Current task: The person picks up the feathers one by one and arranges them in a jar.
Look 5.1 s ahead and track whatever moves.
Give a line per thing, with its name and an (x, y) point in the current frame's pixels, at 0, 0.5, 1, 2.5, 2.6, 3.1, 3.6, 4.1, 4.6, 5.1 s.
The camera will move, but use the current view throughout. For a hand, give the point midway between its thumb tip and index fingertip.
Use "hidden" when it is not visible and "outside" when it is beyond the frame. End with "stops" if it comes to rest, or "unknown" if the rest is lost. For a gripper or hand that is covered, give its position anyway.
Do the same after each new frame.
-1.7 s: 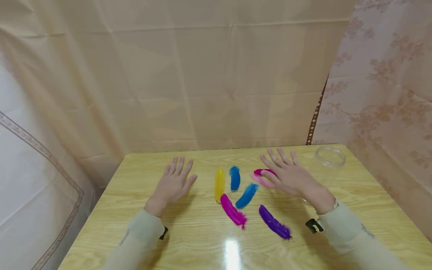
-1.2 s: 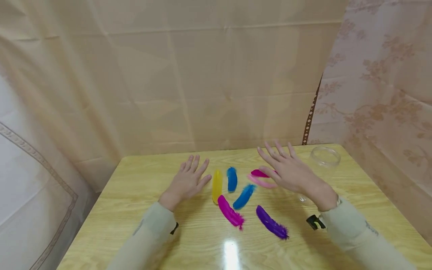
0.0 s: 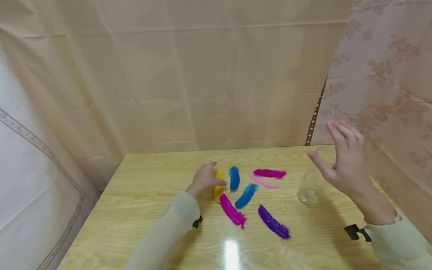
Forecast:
yellow feather: (219, 186) (219, 185) (221, 184) (223, 179) (222, 177) (222, 178) (225, 177) (224, 172) (227, 170) (233, 171)
left hand: (223, 173) (224, 177) (223, 179) (222, 183) (222, 182) (223, 179) (225, 177) (226, 172) (229, 170) (235, 170)
right hand: (319, 139) (340, 155) (318, 169) stops

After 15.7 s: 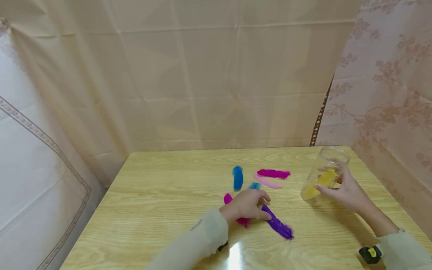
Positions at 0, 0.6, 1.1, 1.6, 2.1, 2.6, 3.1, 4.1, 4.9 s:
purple feather: (276, 224) (276, 223) (276, 223) (277, 222) (277, 221) (280, 206) (281, 198) (302, 180) (312, 177)
left hand: (271, 210) (270, 211) (270, 213) (269, 211) (269, 210) (273, 200) (278, 195) (297, 176) (310, 168)

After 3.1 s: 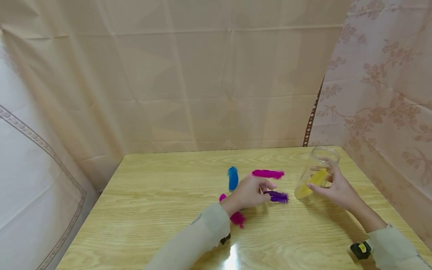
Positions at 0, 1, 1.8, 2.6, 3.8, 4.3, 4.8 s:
purple feather: (275, 197) (294, 179) (304, 175) (306, 173) (318, 142) (321, 148) (321, 154)
left hand: (272, 194) (290, 175) (302, 166) (302, 157) (323, 126) (326, 137) (330, 142)

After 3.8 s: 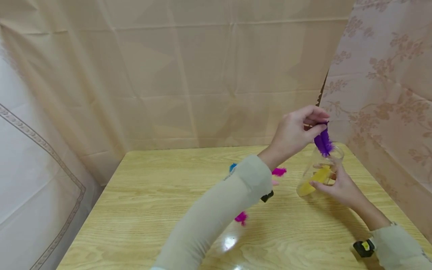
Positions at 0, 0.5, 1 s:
purple feather: (323, 140) (325, 146) (325, 151)
left hand: (328, 123) (330, 134) (334, 140)

